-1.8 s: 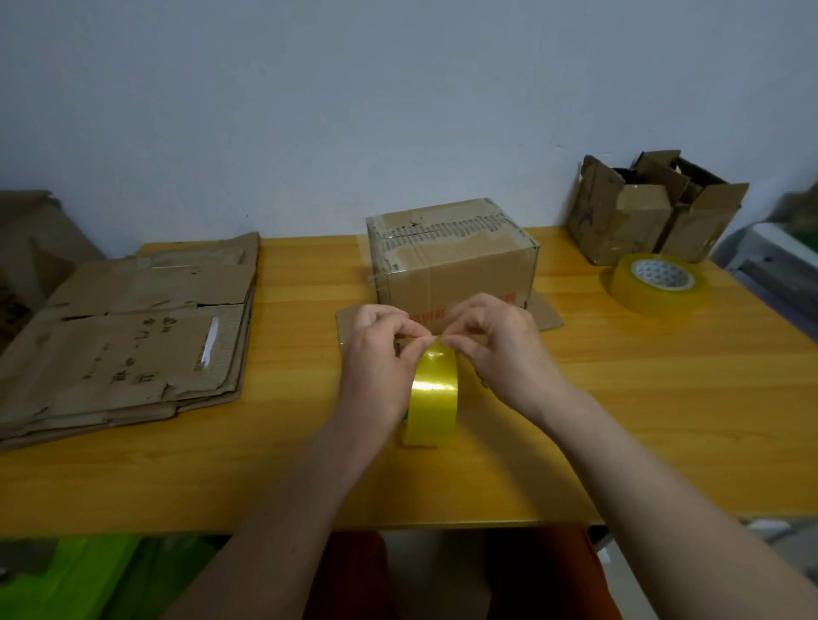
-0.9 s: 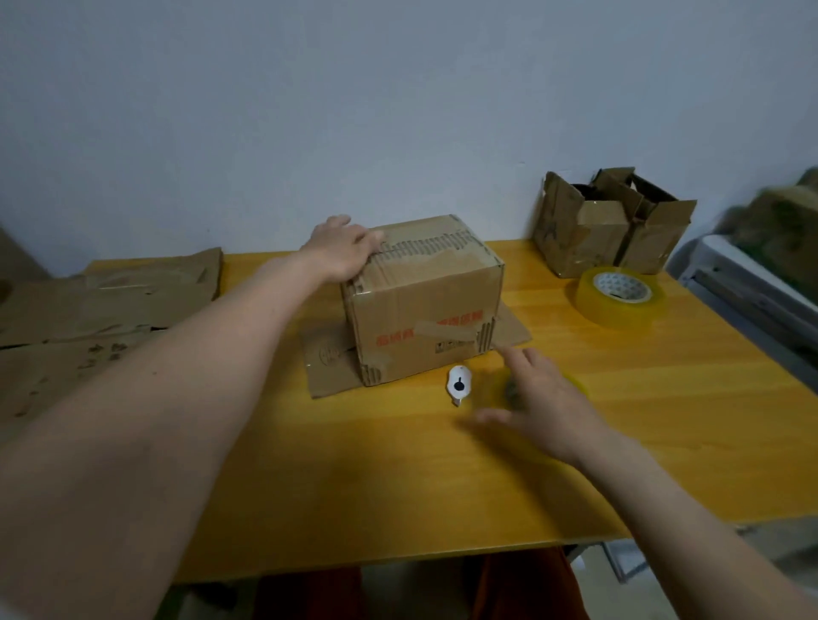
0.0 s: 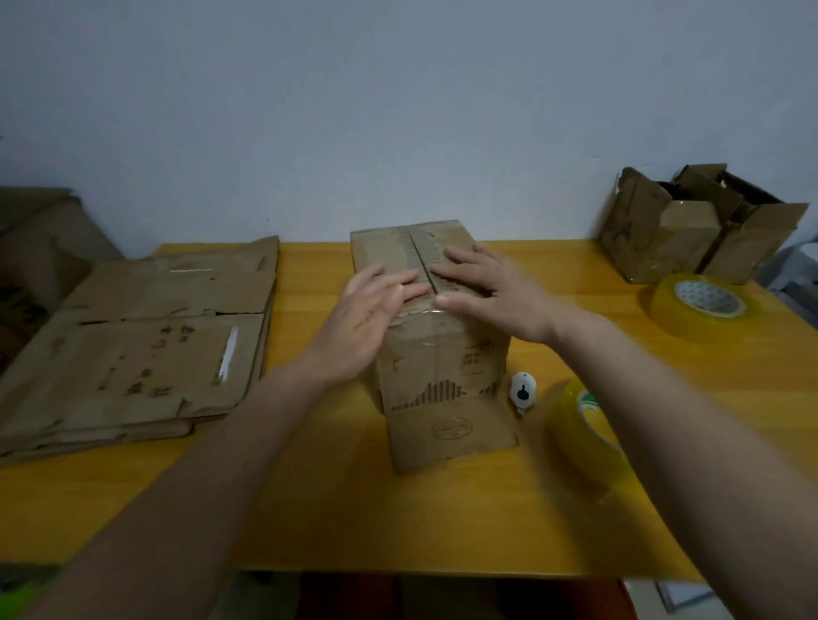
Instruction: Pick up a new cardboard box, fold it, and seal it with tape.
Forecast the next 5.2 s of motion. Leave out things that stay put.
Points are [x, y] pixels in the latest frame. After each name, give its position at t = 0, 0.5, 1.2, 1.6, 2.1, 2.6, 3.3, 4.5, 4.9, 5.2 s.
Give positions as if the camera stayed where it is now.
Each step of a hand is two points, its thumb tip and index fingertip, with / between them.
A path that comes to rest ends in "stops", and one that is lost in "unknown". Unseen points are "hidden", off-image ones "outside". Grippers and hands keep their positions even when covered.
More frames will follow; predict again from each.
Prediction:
cardboard box with red print: [432, 330] [430, 326] [429, 320] [431, 322] [431, 323] [428, 320] [431, 322] [387, 291] [398, 298] [403, 303]
left hand: [399, 288]/[430, 280] [411, 325]/[413, 288] [433, 317]/[406, 291] [438, 297]/[417, 292] [404, 315]/[404, 288] [391, 322]/[394, 290] [399, 316]/[395, 292] [344, 327]/[272, 284] [386, 276]/[290, 237] [413, 290]/[320, 228]
right hand: [429, 296]/[428, 263] [442, 338]/[435, 268] [468, 280]/[461, 267] [451, 325]/[461, 268] [458, 304]/[442, 276] [452, 298]/[437, 272] [502, 325]/[493, 285] [476, 289]/[450, 259] [416, 338]/[397, 320] [428, 347]/[447, 334]

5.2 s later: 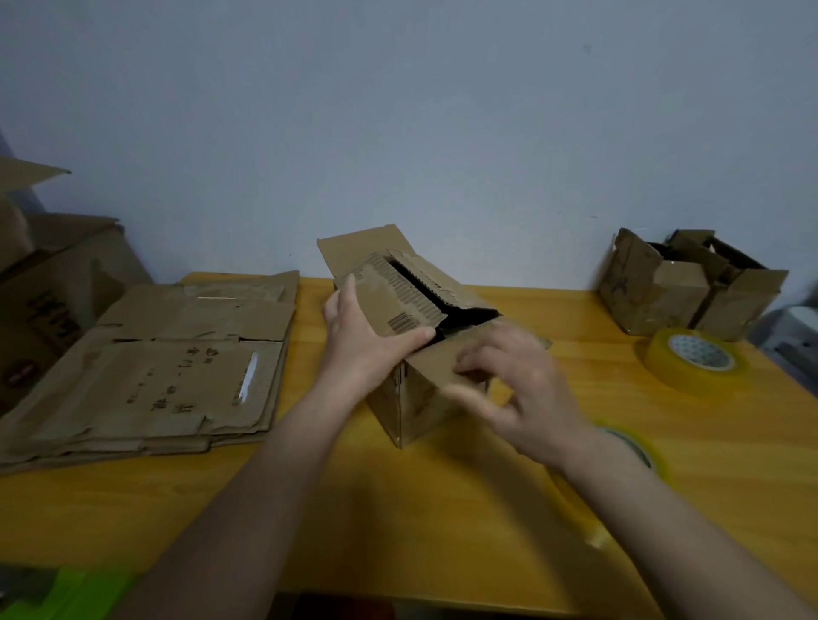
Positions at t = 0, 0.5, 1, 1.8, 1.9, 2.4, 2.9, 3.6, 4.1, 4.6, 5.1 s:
cardboard box with red print: [415, 339] [416, 339] [461, 351] [561, 282] [566, 277] [569, 271] stops
small cardboard box with black lettering and white strip: [189, 358] [189, 358] [189, 358] [189, 358] [189, 358] [189, 358] [189, 358] [215, 359] [322, 372] [440, 363] [431, 376]
left hand: [428, 327]/[349, 268] [375, 361]/[350, 341] [444, 376]/[377, 350] [514, 257]/[510, 229] [520, 253]/[518, 228] [483, 296]/[485, 285] [248, 406]/[219, 376] [189, 459]/[143, 412] [288, 407]/[302, 362] [464, 411]/[478, 334] [419, 292]/[457, 318]
right hand: [442, 377]/[458, 368] [483, 326]/[476, 347] [575, 307]/[590, 324] [620, 269]/[638, 235] [627, 264]/[639, 232] [599, 295]/[610, 287] [334, 391]/[336, 374] [239, 394]/[256, 393] [371, 369]/[363, 373] [445, 278]/[418, 315] [423, 298]/[408, 318]

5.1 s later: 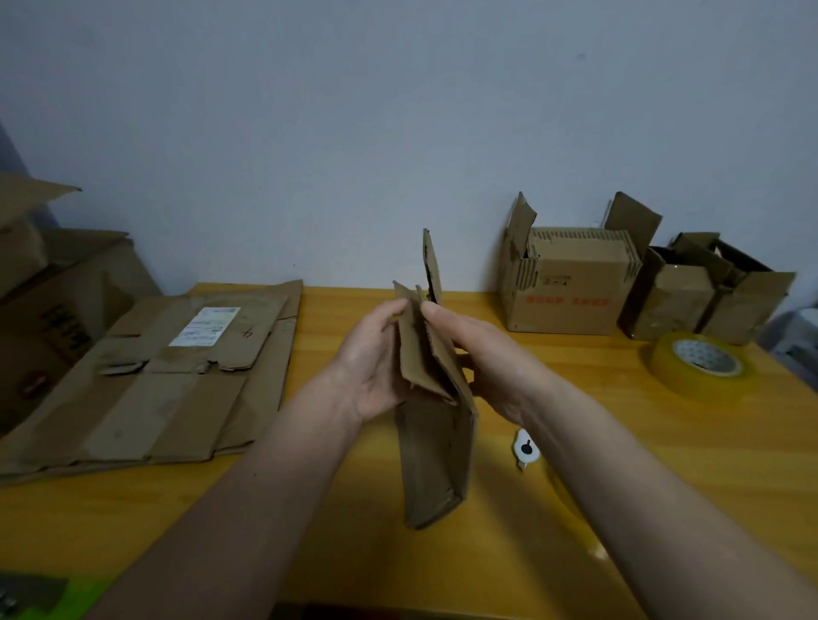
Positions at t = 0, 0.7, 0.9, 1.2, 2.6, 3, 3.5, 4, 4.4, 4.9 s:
small cardboard box with black lettering and white strip: [435, 384] [431, 345] [434, 344] [433, 354] [425, 357] [441, 366] [444, 368] [434, 364] [443, 388] [443, 405]
left hand: [414, 302]/[453, 327] [406, 321]/[404, 319] [402, 315]/[397, 312] [381, 320]/[316, 260] [340, 284]/[348, 286] [437, 273]/[344, 213] [362, 310]/[328, 256] [335, 296]/[349, 279] [387, 378]/[410, 349] [408, 378]/[407, 361]
right hand: [416, 309]/[403, 328] [482, 309]/[476, 276] [485, 307]/[487, 239] [487, 300]/[474, 255] [472, 285]/[489, 273] [488, 272]/[495, 282] [522, 272]/[518, 282] [531, 299]/[514, 292] [530, 307]/[511, 311] [529, 349]/[514, 350]

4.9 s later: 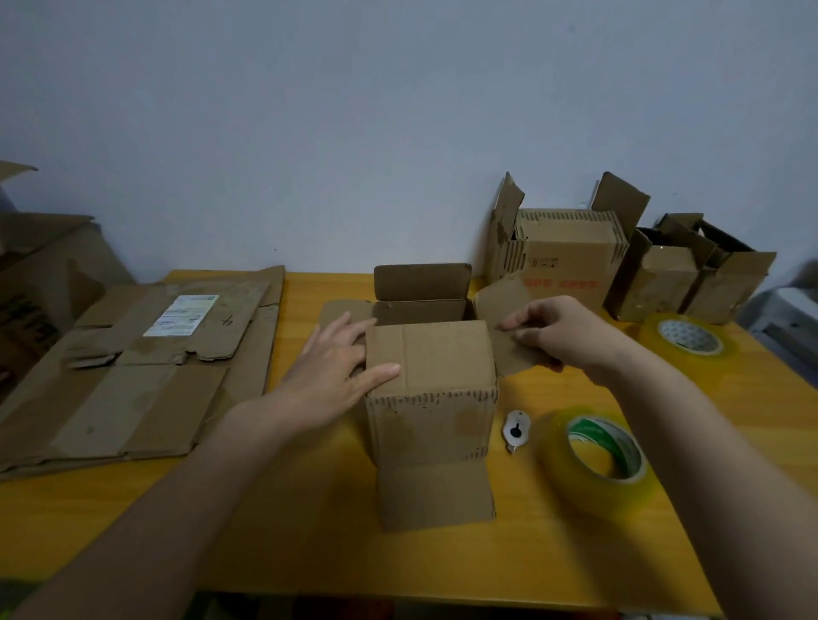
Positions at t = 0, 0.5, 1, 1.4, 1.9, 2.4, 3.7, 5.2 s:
yellowish tape roll with green core: [598, 460] [598, 460] [598, 460] [598, 460] [598, 460] [598, 460] [623, 454] [482, 340]
small cardboard box with black lettering and white strip: [431, 390] [423, 390] [420, 391] [421, 392] [425, 391] [425, 399] [458, 399] [459, 406]
left hand: [395, 365]/[394, 347] [394, 361]/[366, 310] [387, 360]/[359, 314] [385, 369]/[335, 311] [445, 420]/[403, 324] [436, 439]/[401, 347] [508, 403]/[466, 336] [421, 324]/[424, 315]
right hand: [518, 333]/[503, 334] [466, 348]/[466, 308] [429, 345]/[448, 242] [417, 367]/[424, 326] [471, 294]/[511, 255] [429, 362]/[429, 342] [597, 416]/[601, 401] [484, 365]/[476, 327]

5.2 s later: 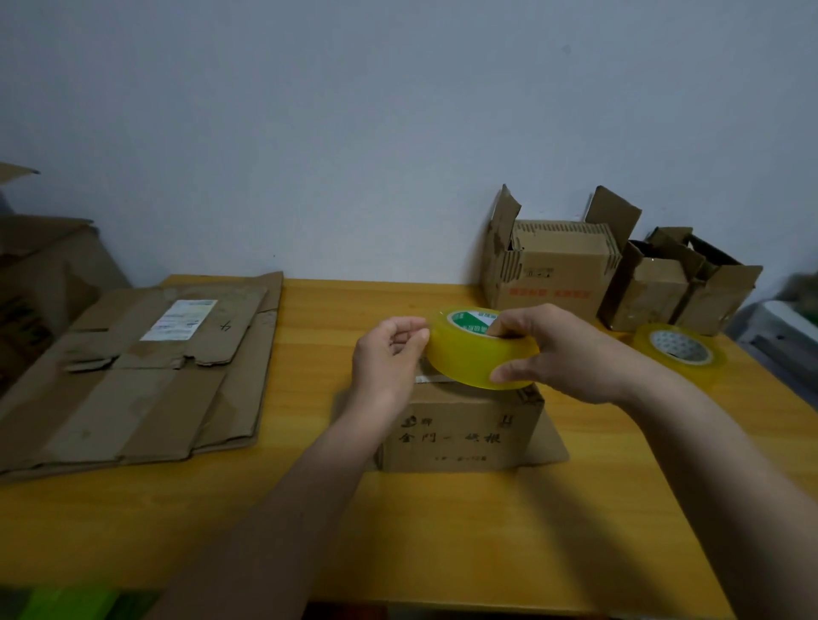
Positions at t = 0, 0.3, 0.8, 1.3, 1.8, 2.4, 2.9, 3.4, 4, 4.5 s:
yellowish tape roll with green core: [481, 346] [469, 346] [464, 311] [459, 316] [435, 324] [464, 314] [462, 317] [462, 319] [543, 312] [600, 338]
small cardboard box with black lettering and white strip: [460, 415] [460, 415] [460, 415] [460, 415] [460, 415] [456, 401] [459, 402] [462, 405] [493, 397] [503, 395]
left hand: [421, 331]/[424, 322] [400, 331]/[408, 333] [382, 328]/[393, 331] [356, 359]/[364, 358] [381, 377]/[392, 385] [379, 359]/[389, 367] [386, 363]/[385, 371] [470, 411]/[412, 320] [475, 411]/[418, 327] [480, 409]/[422, 327]
right hand: [483, 371]/[475, 334] [491, 380]/[468, 321] [488, 319]/[501, 284] [490, 311]/[495, 285] [459, 322]/[463, 310] [488, 301]/[490, 299] [487, 303]/[492, 301] [489, 308]/[496, 298] [564, 308]/[551, 258] [624, 326]/[589, 273]

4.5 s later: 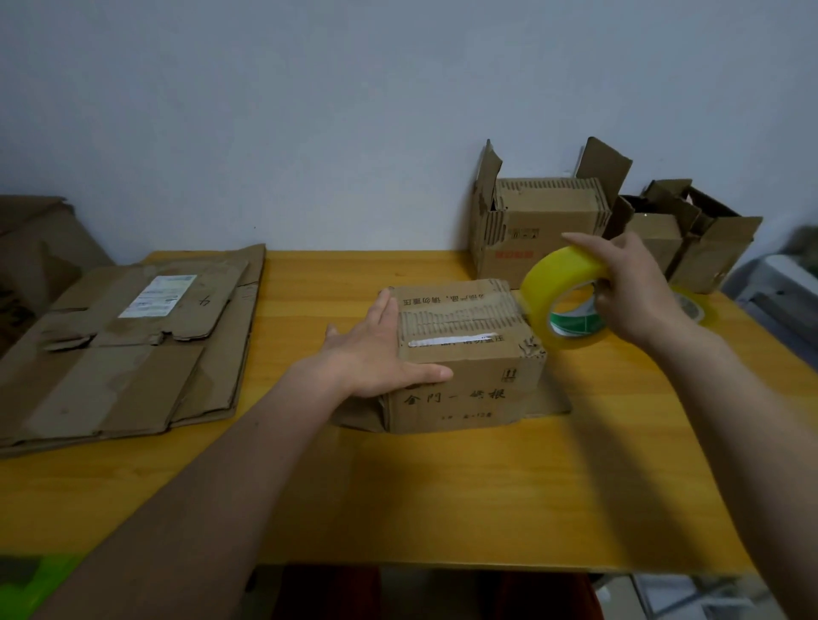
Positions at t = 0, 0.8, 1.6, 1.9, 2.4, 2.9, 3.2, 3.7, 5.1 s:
yellowish tape roll with green core: [571, 297] [550, 349] [435, 390] [408, 382] [413, 421] [420, 417] stops
small cardboard box with black lettering and white strip: [460, 358] [433, 359] [380, 340] [385, 328] [389, 332] [394, 323] [392, 325] [387, 331] [379, 318]
small white box cutter: hidden hidden [479, 331] [479, 331] [479, 331] [479, 330] [489, 334] [418, 302] [401, 339]
left hand: [451, 374]/[396, 294] [408, 348]/[380, 296] [415, 328]/[416, 293] [395, 320]/[404, 299] [405, 328]/[403, 293] [415, 354]/[410, 294] [418, 358]/[409, 292] [419, 356]/[378, 290] [409, 358]/[407, 361]
right hand: [605, 285]/[568, 229] [548, 328]/[542, 290] [445, 391]/[439, 332] [408, 376]/[404, 388] [401, 400]/[436, 420] [486, 335]/[478, 326] [490, 330]/[490, 324] [411, 295]/[420, 298] [408, 341]/[394, 329]

